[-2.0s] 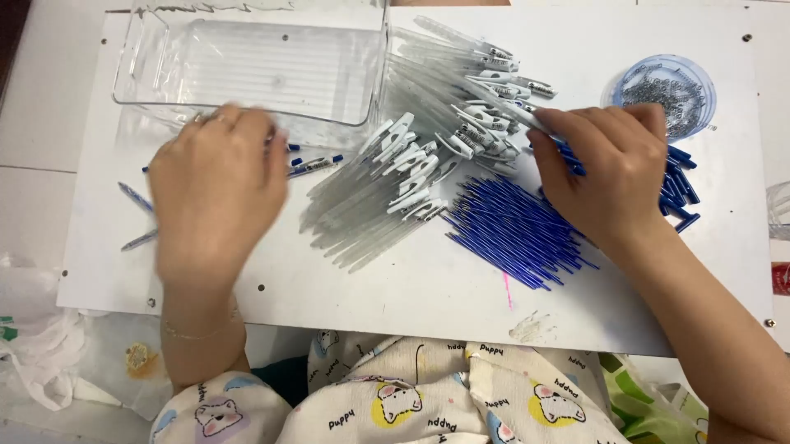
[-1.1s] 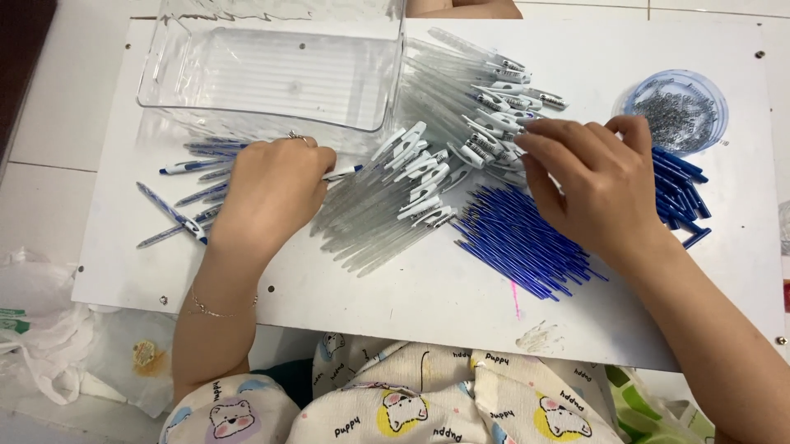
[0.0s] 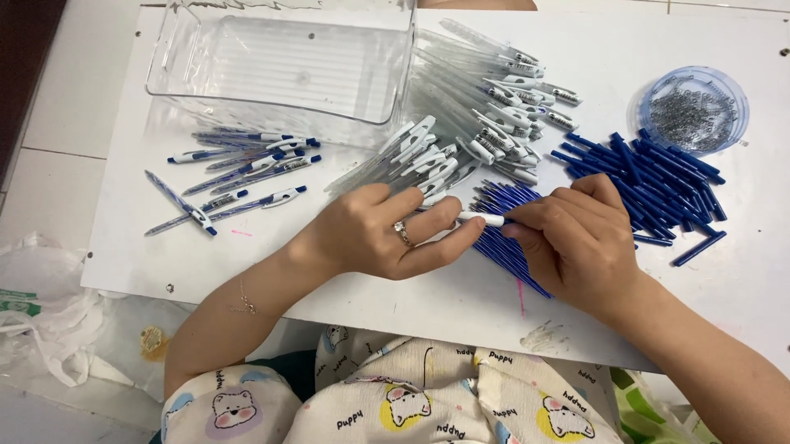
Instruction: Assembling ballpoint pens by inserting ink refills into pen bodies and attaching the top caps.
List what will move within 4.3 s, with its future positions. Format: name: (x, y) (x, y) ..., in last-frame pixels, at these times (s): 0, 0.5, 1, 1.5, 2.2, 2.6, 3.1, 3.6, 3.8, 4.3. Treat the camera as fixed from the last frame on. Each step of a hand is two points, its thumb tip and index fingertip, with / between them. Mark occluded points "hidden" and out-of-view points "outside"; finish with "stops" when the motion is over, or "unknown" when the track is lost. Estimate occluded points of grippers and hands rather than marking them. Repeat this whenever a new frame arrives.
clear pen with white clip: (442, 213) (423, 201) (430, 211) (391, 167) (405, 211) (404, 197) (355, 155) (411, 246) (408, 247) (384, 192)
dark blue pen cap tube: (509, 222) (505, 210) (501, 225) (652, 185) hidden hidden hidden hidden hidden hidden
left hand: (453, 220)/(477, 223) (437, 194)/(481, 215) (446, 212)/(499, 227) (409, 163)/(450, 176) (460, 248)/(473, 245) (444, 222)/(476, 226) (374, 155)/(427, 162) (462, 245)/(491, 266) (459, 241)/(494, 267) (448, 216)/(459, 218)
right hand: (505, 225)/(514, 222) (532, 203)/(534, 206) (506, 229)/(512, 223) (630, 171)/(631, 177) (487, 263)/(490, 227) (488, 248)/(511, 254) (555, 249)/(589, 261) (478, 286)/(499, 281) (483, 277)/(497, 281) (626, 143)/(656, 117)

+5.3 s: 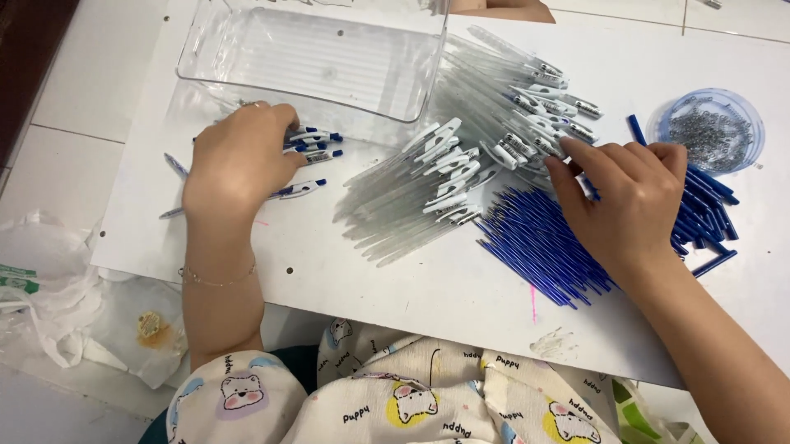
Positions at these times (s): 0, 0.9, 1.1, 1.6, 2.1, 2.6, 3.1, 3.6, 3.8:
clear pen with white clip: hidden (311, 163) (309, 138) (461, 230) (438, 187) (368, 130) (399, 163) stops
dark blue pen cap tube: hidden (353, 164) (347, 120) (529, 239) (541, 219) (706, 180) (706, 175) (691, 176) (697, 178)
thin blue ink refill: hidden hidden hidden hidden (502, 211) (442, 147) (467, 185) stops
left hand: (293, 154)/(290, 132) (292, 160)/(313, 162) (308, 141)/(298, 144) (481, 210)/(491, 225) (465, 187)/(454, 198) (389, 132)/(392, 131) (413, 153)/(409, 174) stops
right hand: (550, 151)/(560, 149) (555, 178)/(553, 185) (549, 186)/(550, 195) (523, 242)/(525, 228) (542, 212)/(544, 214) (701, 181)/(701, 182) (704, 178)/(691, 164) (689, 183)/(662, 160) (682, 182)/(665, 163)

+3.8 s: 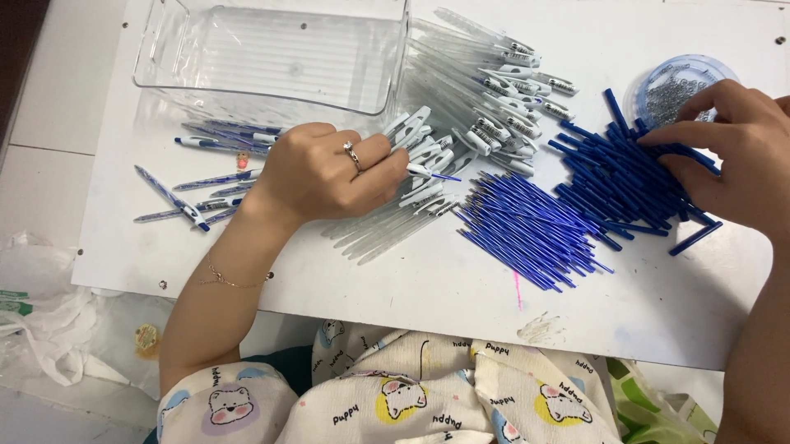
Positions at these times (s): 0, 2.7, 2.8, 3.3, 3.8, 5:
clear pen with white clip: (368, 158) (408, 273) (405, 271) (435, 251) (445, 254) (437, 249)
thin blue ink refill: (441, 176) (514, 265) stops
left hand: (386, 146)/(378, 171) (447, 288)/(434, 288) (446, 287)/(434, 286) (479, 256)/(464, 262) (489, 248)/(482, 257) (475, 238)/(457, 259)

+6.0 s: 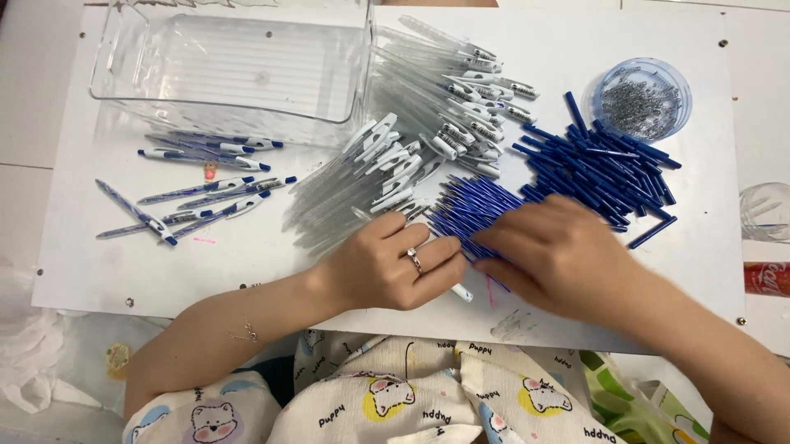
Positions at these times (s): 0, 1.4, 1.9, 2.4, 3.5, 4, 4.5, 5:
clear pen with white clip: (412, 254) (473, 112) (456, 86) (461, 92) hidden hidden hidden hidden
clear pen with white clip: hidden (237, 190) (237, 190) (237, 190) (346, 198) (403, 208) (319, 129) (332, 177)
dark blue pen cap tube: hidden (287, 179) (287, 179) (287, 179) hidden (469, 213) (610, 107) hidden
left hand: (463, 246)/(442, 261) (394, 393)/(384, 429) unknown
right hand: (478, 263)/(479, 241) (521, 141)/(521, 140) (488, 107)/(482, 92) (489, 110)/(491, 104) (472, 218)/(473, 201) (478, 190)/(465, 178) (637, 120)/(641, 130) (605, 145)/(629, 123)

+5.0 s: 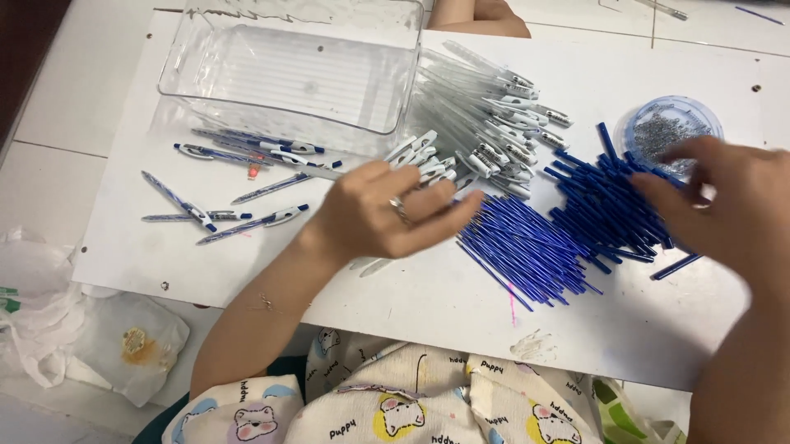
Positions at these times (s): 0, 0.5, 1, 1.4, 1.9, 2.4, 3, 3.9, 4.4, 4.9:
clear pen with white clip: (377, 185) (387, 186) (394, 194) (354, 151) (419, 220) (396, 187) (395, 186) hidden hidden hidden
clear pen with white clip: hidden hidden hidden hidden hidden hidden hidden hidden (303, 170) (377, 142)
dark blue pen cap tube: hidden hidden hidden hidden hidden hidden hidden hidden (348, 165) (410, 188)
clear pen with blue cap: (288, 183) (288, 183) (288, 183) (288, 183) (288, 183) (288, 183) (288, 183) (290, 169) (278, 169) (260, 169)
left hand: (468, 191)/(480, 194) (452, 193)/(439, 197) (469, 204)/(462, 220) (395, 127)/(405, 156) (484, 254)/(473, 245) (472, 210)/(476, 219) (418, 201)/(447, 189) (264, 185)/(286, 180) (282, 180)/(307, 164) (392, 144)/(407, 143)
right hand: (637, 177)/(663, 157) (517, 242)/(520, 255) (502, 243)/(508, 241) (559, 248)/(562, 240) (490, 251)/(496, 230) (508, 229)/(512, 226) (671, 153)/(668, 139) (658, 137)/(684, 98) (633, 148)/(646, 128) (559, 195)/(564, 170)

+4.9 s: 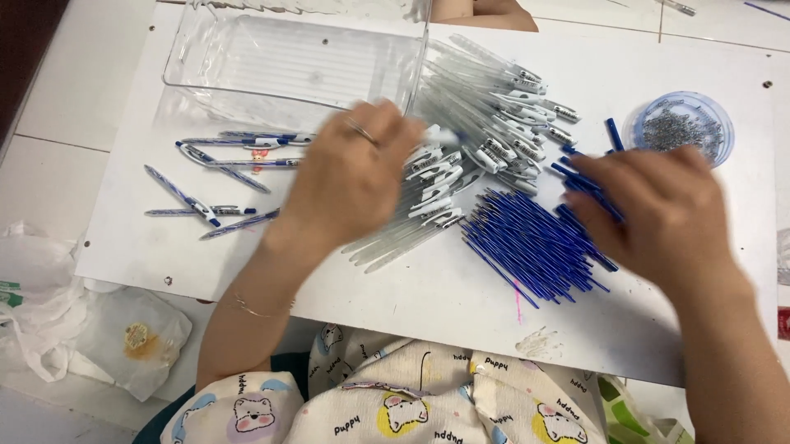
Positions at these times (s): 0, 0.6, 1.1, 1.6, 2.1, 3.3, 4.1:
clear pen with white clip: (383, 138) (470, 218) (389, 132) (412, 169) (411, 186) (442, 201) (412, 162)
dark blue pen cap tube: (414, 185) (535, 229) (701, 129) (652, 154) (649, 152) hidden hidden
thin blue ink refill: hidden hidden (604, 118) (557, 153) (507, 181) hidden hidden
left hand: (398, 140)/(414, 139) (482, 212)/(504, 200) (400, 122)/(421, 109) (450, 178)/(451, 146) (400, 170)/(444, 179) (481, 225)/(502, 241) (469, 183)/(480, 192)
right hand: (566, 194)/(572, 168) (520, 226)/(526, 214) (717, 130)/(718, 116) (665, 156)/(663, 141) (655, 158)/(658, 151) (493, 295)/(504, 296) (458, 374)/(426, 325)

